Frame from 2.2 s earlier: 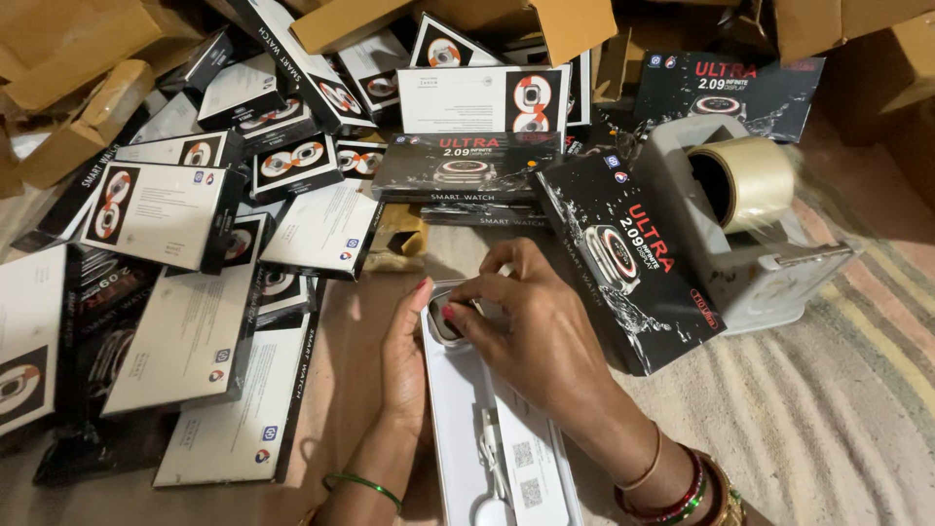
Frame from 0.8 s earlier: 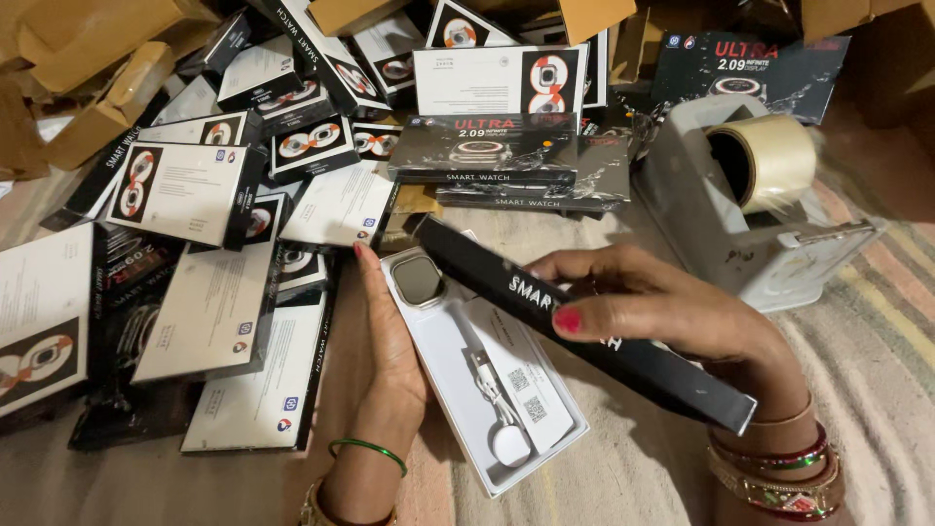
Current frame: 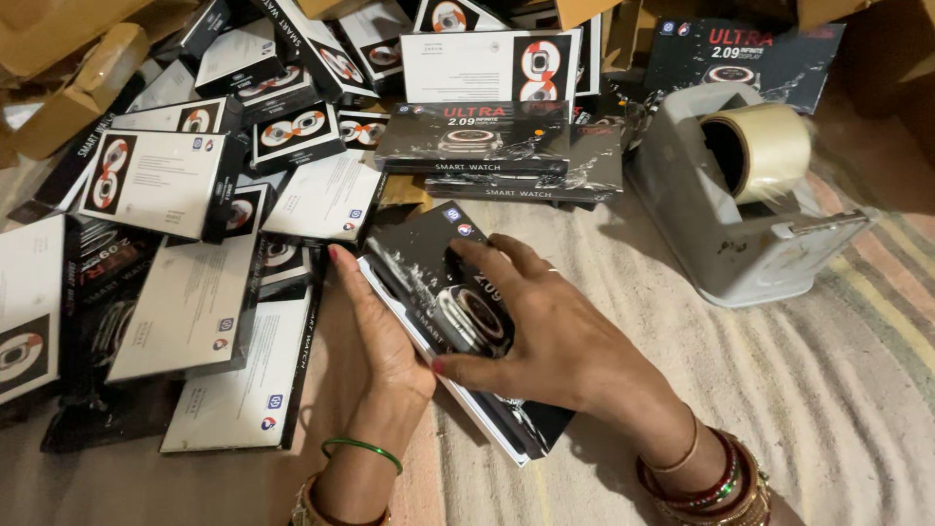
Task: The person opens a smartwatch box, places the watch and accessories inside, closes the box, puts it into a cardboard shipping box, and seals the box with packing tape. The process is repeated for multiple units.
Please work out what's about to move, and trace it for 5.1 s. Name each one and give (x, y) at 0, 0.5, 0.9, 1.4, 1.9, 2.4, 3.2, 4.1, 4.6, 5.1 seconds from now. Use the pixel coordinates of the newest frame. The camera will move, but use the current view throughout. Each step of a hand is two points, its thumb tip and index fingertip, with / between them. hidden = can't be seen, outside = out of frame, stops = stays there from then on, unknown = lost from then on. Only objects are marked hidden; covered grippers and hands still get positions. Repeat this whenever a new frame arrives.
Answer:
black Ultra smartwatch box (lid): (465, 321) (459, 325) (472, 314) (661, 179) (856, 47) outside (825, 97) (635, 165) (634, 119) (520, 228)
brown cardboard shipping box: (584, 10) (584, 10) (584, 10) (584, 10) outside (587, 207) (543, 292) (496, 325) (486, 305) (494, 324)
left hand: (330, 259)/(403, 229) (329, 266)/(400, 235) (438, 261)/(455, 256) (486, 147)/(440, 104) outside (445, 189)/(434, 162) (500, 277)/(480, 285) (493, 299)/(494, 225) (488, 352)/(532, 321) (567, 443)/(623, 379)
right hand: (445, 374)/(469, 238) (460, 407)/(456, 261) (473, 384)/(469, 251) (671, 157)/(637, 154) (832, 95)/(801, 70) outside/(918, 122) (865, 128)/(861, 85) (639, 214)/(633, 173) (640, 169)/(675, 93) (587, 224)/(559, 171)

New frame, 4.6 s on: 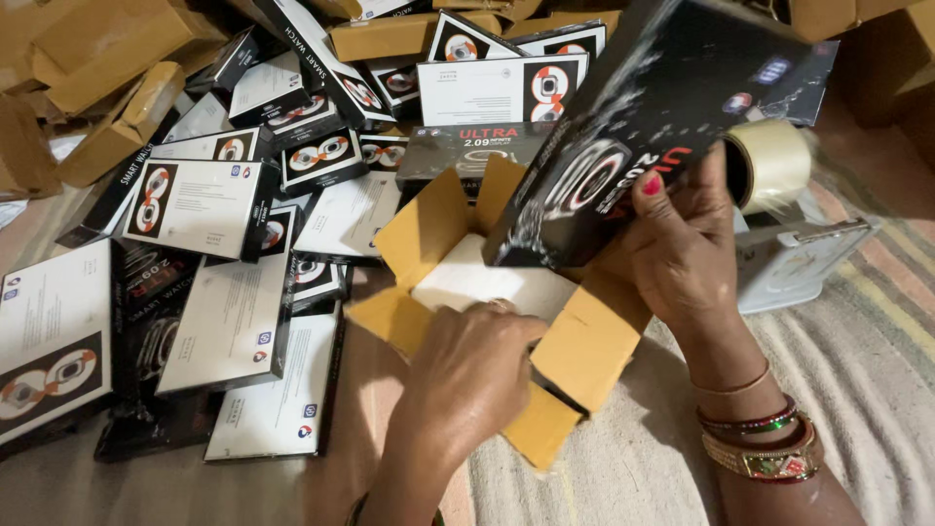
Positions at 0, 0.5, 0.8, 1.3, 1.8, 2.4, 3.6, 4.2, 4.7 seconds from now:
black Ultra smartwatch box (lid): (636, 139) (537, 235) (545, 271) (544, 302) (539, 296) (539, 296) (539, 296) hidden hidden
brown cardboard shipping box: (504, 307) (514, 322) (531, 308) (552, 317) (548, 310) (536, 302) (545, 305) (533, 307) (561, 296)
left hand: (506, 351)/(547, 322) (583, 430)/(633, 372) (467, 264)/(464, 237) (481, 300)/(463, 273) (487, 285)/(475, 266) (454, 240)/(436, 216) (482, 237)/(434, 180) (501, 248)/(453, 200) (499, 276)/(458, 256)
right hand: (644, 180)/(674, 110) (596, 230)/(569, 182) (587, 253)/(556, 221) (614, 303)/(596, 280) (619, 267)/(603, 250) (578, 234)/(607, 166) (615, 341)/(636, 215) (559, 423)/(592, 268) (643, 354)/(683, 230)

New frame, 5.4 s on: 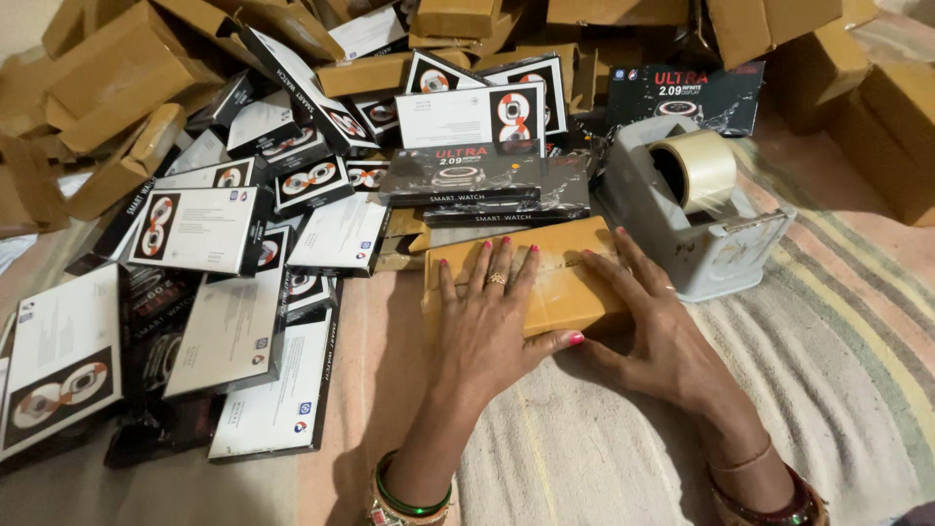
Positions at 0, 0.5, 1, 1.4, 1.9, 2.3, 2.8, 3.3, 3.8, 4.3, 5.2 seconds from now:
strip of clear packing tape: hidden hidden (717, 219) (749, 221) (758, 270) (577, 265) (511, 283) (505, 272) (512, 274) stops
left hand: (577, 338)/(529, 248) (578, 335)/(530, 246) (578, 340)/(529, 249) (578, 338)/(526, 248) (569, 343)/(499, 233) (559, 341)/(482, 219) (550, 343)/(479, 222) (497, 267)/(420, 205) (532, 278)/(483, 224) (472, 267)/(429, 234) (449, 266)/(427, 254)
right hand: (585, 348)/(590, 249) (764, 207)/(777, 212) (731, 198)/(730, 209) (797, 224)/(784, 226) (798, 277)/(799, 267) (603, 261)/(595, 247) (541, 276)/(563, 256) (525, 237)/(530, 212) (489, 323)/(482, 243) (549, 251)/(547, 211) (546, 230)/(561, 226)

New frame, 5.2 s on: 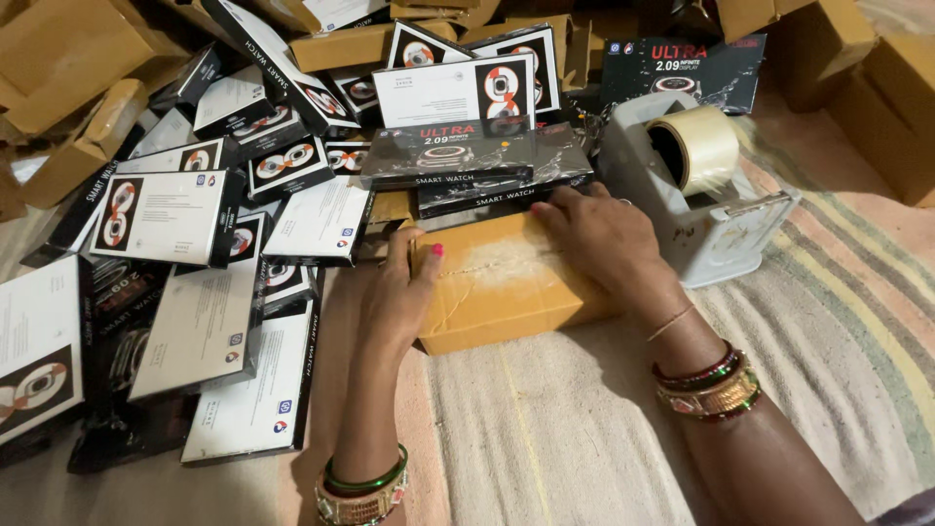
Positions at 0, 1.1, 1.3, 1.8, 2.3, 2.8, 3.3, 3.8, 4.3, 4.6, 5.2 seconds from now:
brown cardboard shipping box: (511, 278) (534, 313) (528, 324) (517, 336) (525, 321) (753, 248) outside outside outside stops
black Ultra smartwatch box: (529, 175) (529, 175) (529, 175) (529, 175) (529, 175) (529, 175) (529, 175) (529, 175) (529, 175) (515, 168) (498, 157)
left hand: (438, 249)/(415, 236) (466, 296)/(461, 251) (506, 353)/(476, 243) (503, 355)/(470, 265) (476, 331)/(461, 291) (437, 288)/(449, 229) (460, 274)/(450, 225) (471, 290)/(464, 239) (477, 283)/(471, 246) (469, 274)/(464, 246) (459, 271)/(449, 251)
right hand: (541, 210)/(556, 206) (623, 170)/(603, 199) (548, 268)/(556, 231) (502, 288)/(520, 218) (550, 303)/(585, 228) (849, 278)/(887, 213) outside (899, 18)/outside (629, 140)/(635, 120) (476, 220)/(475, 138) (513, 175)/(512, 129)

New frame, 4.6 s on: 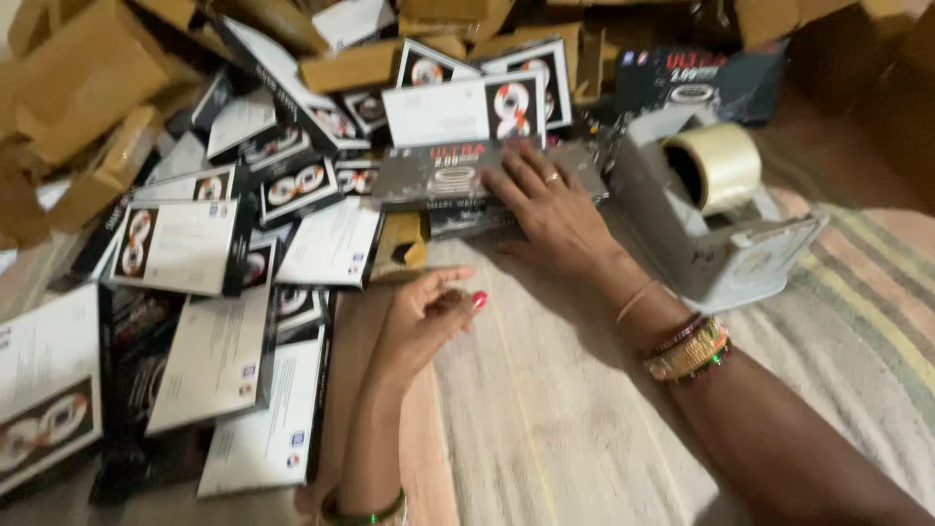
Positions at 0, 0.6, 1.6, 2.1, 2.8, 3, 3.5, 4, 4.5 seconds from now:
black Ultra smartwatch box: (526, 197) (504, 188) (519, 270) (509, 229) (502, 267) (509, 268) (517, 267) (506, 283) (504, 269)
black Ultra smartwatch box with orange dot: (453, 175) (458, 174) (466, 192) stops
brown cardboard shipping box: (789, 18) (789, 18) (789, 18) (789, 18) (789, 18) (789, 18) (789, 18) (789, 18) outside
left hand: (480, 302)/(475, 272) (470, 299)/(460, 277) (398, 260)/(434, 293) (390, 254)/(423, 270) (435, 286)/(375, 216) (443, 288)/(391, 219) (453, 296)/(409, 226) (457, 295)/(445, 263) (448, 290)/(440, 263)
right hand: (487, 248)/(486, 168) (523, 203)/(522, 160) (589, 207)/(578, 215) (590, 217)/(577, 170) (584, 221)/(573, 160) (575, 237)/(556, 183) (567, 237)/(554, 197) (757, 66)/(792, 19) outside

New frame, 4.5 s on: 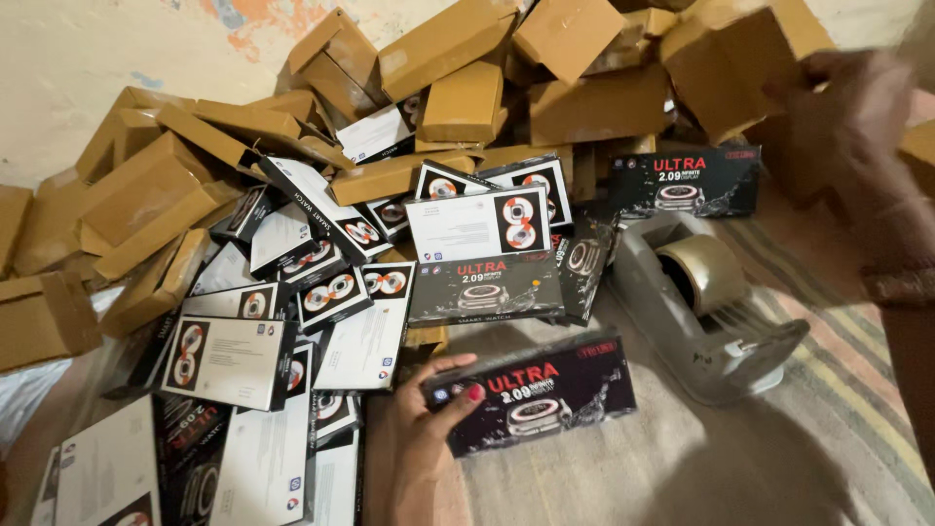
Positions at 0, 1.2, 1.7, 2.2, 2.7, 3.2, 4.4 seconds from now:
black Ultra smartwatch box: (532, 394) (760, 309) (716, 329) (626, 409) (588, 434) (580, 439) (587, 474)
brown cardboard shipping box: (733, 73) outside outside outside (613, 501) (596, 490) (619, 500)
left hand: (476, 394)/(466, 363) (650, 474)/(523, 418) (567, 467)/(525, 414) outside/(500, 392) outside/(554, 429) outside/(556, 466) (558, 447)/(505, 414)
right hand: (778, 93)/(801, 84) (804, 344)/(790, 318) (718, 399)/(727, 363) (654, 438)/(651, 375) (621, 438)/(642, 376) (612, 402)/(625, 365) (628, 429)/(629, 404)

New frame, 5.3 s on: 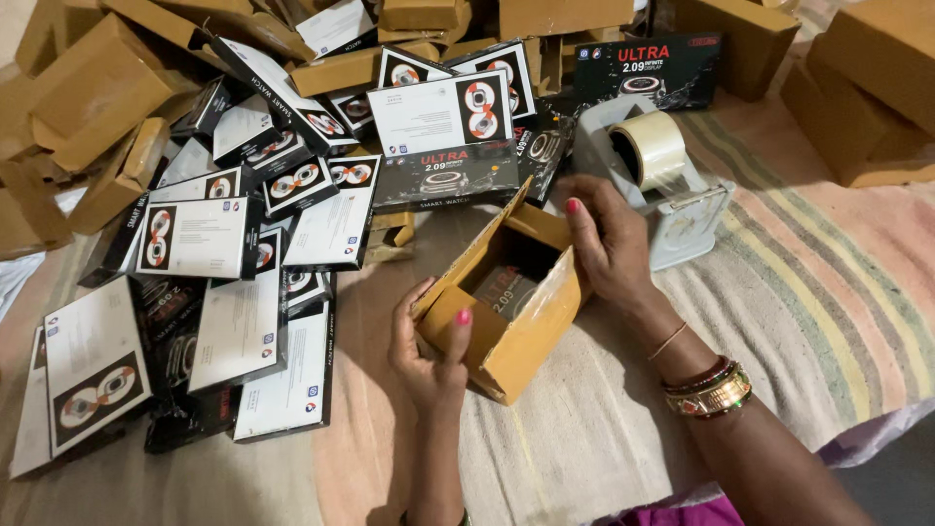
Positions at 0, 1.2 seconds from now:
left hand: (463, 314)/(433, 285) (529, 344)/(465, 301)
right hand: (576, 200)/(570, 187) (576, 223)/(564, 204)

